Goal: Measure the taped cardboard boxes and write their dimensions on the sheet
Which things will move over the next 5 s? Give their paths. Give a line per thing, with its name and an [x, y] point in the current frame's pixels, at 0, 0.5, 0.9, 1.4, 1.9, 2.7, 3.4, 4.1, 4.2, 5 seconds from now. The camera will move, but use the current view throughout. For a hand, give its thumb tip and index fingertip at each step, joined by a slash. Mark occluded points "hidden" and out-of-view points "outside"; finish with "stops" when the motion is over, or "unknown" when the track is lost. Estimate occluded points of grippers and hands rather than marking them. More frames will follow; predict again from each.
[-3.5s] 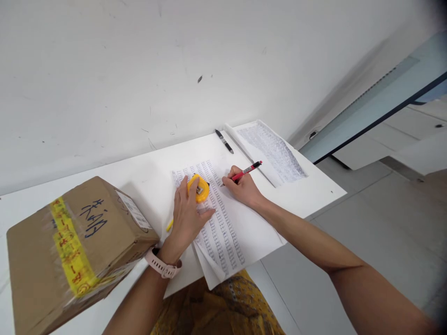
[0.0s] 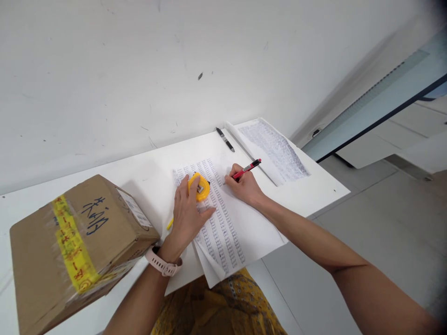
yellow tape measure: [200, 188] [199, 188] [198, 192] outside outside outside outside hidden hidden outside
red pen: [243, 171] [240, 182] [205, 195] stops
left hand: [210, 207]/[199, 177] [211, 205]/[198, 178] [208, 201]/[195, 184] outside unknown
right hand: [225, 178]/[234, 181] [229, 173]/[225, 173] [229, 173]/[221, 167] outside/[108, 311] outside/[32, 242] [23, 227]/[67, 220] [124, 233]/[118, 209] [115, 247]/[111, 244] [114, 253]/[110, 250] [140, 260]/[117, 257]

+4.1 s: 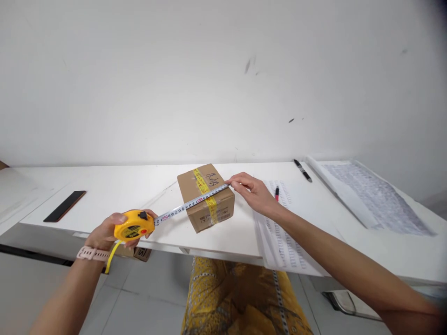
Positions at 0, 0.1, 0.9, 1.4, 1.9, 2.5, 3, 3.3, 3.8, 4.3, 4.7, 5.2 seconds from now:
yellow tape measure: [134, 225] [133, 225] [163, 212] [167, 211] [168, 236] [197, 237] [208, 229] [209, 228] [208, 239] [233, 268] [286, 248] [278, 181]
cardboard box with yellow tape and handwriting: [205, 196] [205, 196] [205, 196] [205, 196] [206, 199] [209, 191] [207, 185] [206, 184] [207, 187] [194, 187] stops
left hand: [130, 223]/[157, 214] [127, 223]/[154, 215] [157, 209]/[183, 210] [162, 210]/[185, 209] [157, 236]/[172, 220] [191, 243]/[196, 211] [203, 229]/[209, 210] [211, 232]/[209, 211] [203, 246]/[207, 218] [231, 282]/[231, 240] [288, 271]/[273, 209] [288, 186]/[271, 165]
right hand: [233, 182]/[224, 185] [231, 185]/[224, 187] [233, 202]/[227, 191] [234, 201]/[227, 191] [228, 206]/[225, 186] [220, 163]/[222, 171] [217, 157]/[203, 155] [215, 159]/[200, 161] [219, 160]/[203, 156] [267, 172]/[247, 169] [321, 198]/[300, 203] [277, 185]/[277, 180]

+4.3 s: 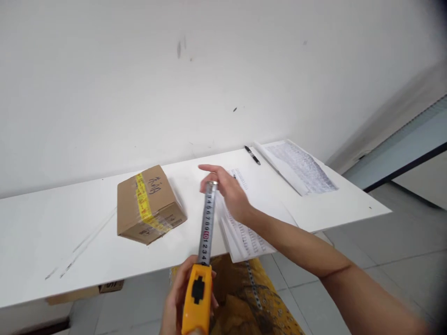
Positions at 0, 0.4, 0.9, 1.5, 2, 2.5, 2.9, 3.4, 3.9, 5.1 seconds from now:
yellow tape measure: [198, 300] [245, 254] [232, 176] [232, 188] stops
red pen: [219, 211] [219, 211] [238, 192] [273, 163] [267, 172] [267, 174] stops
left hand: [193, 328]/[195, 258] [251, 279]/[229, 213] [240, 181]/[223, 162] [234, 196]/[229, 174] [234, 197]/[231, 176] stops
right hand: [215, 177]/[196, 175] [265, 194]/[250, 201] [233, 179]/[233, 174] [260, 167]/[264, 166] [249, 178]/[253, 182] [252, 182]/[262, 185] stops

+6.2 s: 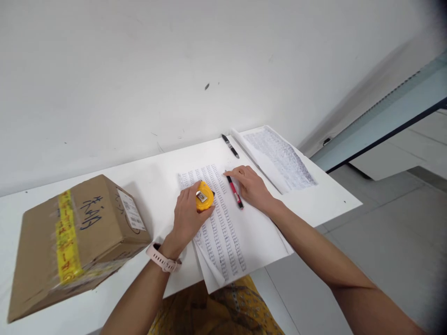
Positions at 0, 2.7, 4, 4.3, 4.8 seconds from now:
yellow tape measure: [204, 196] outside outside outside [33, 329]
red pen: [235, 192] [224, 197] stops
cardboard box with yellow tape and handwriting: [78, 242] [78, 242] [100, 243] [90, 230] [80, 217]
left hand: [209, 204]/[202, 182] outside unknown
right hand: [240, 180]/[225, 176] [95, 243]/[118, 242] [90, 302]/[61, 259] [57, 260]/[54, 237] [5, 190]/[67, 205]

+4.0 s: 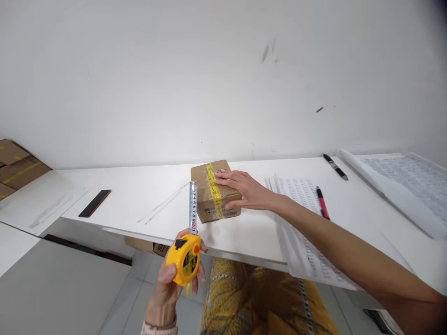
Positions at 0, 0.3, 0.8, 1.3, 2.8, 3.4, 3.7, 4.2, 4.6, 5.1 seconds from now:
yellow tape measure: [184, 259] [191, 232] [206, 201] [216, 203] [255, 289] [301, 194] [297, 182] [287, 186] stops
red pen: [323, 204] [323, 204] [323, 204] [323, 204] [323, 204] [323, 197] [328, 204] [369, 183] [364, 192] [362, 196]
cardboard box with yellow tape and handwriting: [216, 191] [209, 183] [206, 174] [206, 170] stops
left hand: [177, 267]/[194, 235] [189, 235]/[198, 213] [208, 197]/[211, 192] [227, 206]/[215, 192] [271, 325]/[256, 259] [321, 212]/[289, 165] [302, 194]/[296, 164] [290, 197]/[289, 169] [289, 197]/[289, 172] [289, 197]/[290, 173]
right hand: [223, 206]/[213, 182] [210, 182]/[206, 174] [205, 145]/[211, 162] [200, 146]/[211, 155] [281, 173]/[266, 188] [320, 176]/[325, 179] [326, 186]/[319, 184] [341, 176]/[339, 188] [329, 186]/[333, 193] [330, 190]/[344, 198]

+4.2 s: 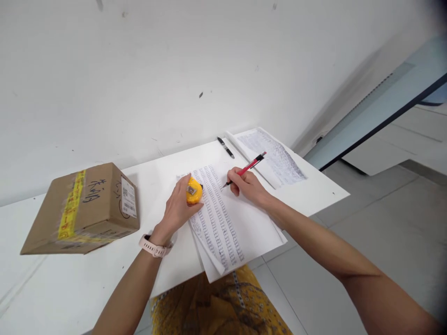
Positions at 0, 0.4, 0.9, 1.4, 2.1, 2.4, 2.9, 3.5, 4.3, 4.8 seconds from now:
yellow tape measure: [194, 192] [194, 191] [194, 191] [194, 191] [195, 192] [195, 191] [195, 192] [195, 191] [194, 192] [191, 230]
red pen: [244, 170] [243, 177] [243, 180] [241, 180] [241, 180] [241, 180] [241, 180] [241, 179] [239, 186] [207, 207]
left hand: [199, 202]/[191, 174] [199, 202]/[192, 176] [199, 202]/[193, 177] [199, 202]/[193, 177] [198, 202]/[193, 177] [199, 202]/[193, 177] [199, 202]/[193, 177] [198, 202]/[193, 177] [201, 199]/[192, 178] [203, 240]/[168, 197]
right hand: [226, 174]/[228, 183] [222, 182]/[227, 186] [224, 184]/[234, 189] [223, 186]/[234, 189] [224, 186]/[234, 189] [224, 186]/[234, 189] [225, 186]/[235, 189] [225, 185]/[235, 188] [228, 180]/[226, 180] [206, 191]/[197, 196]

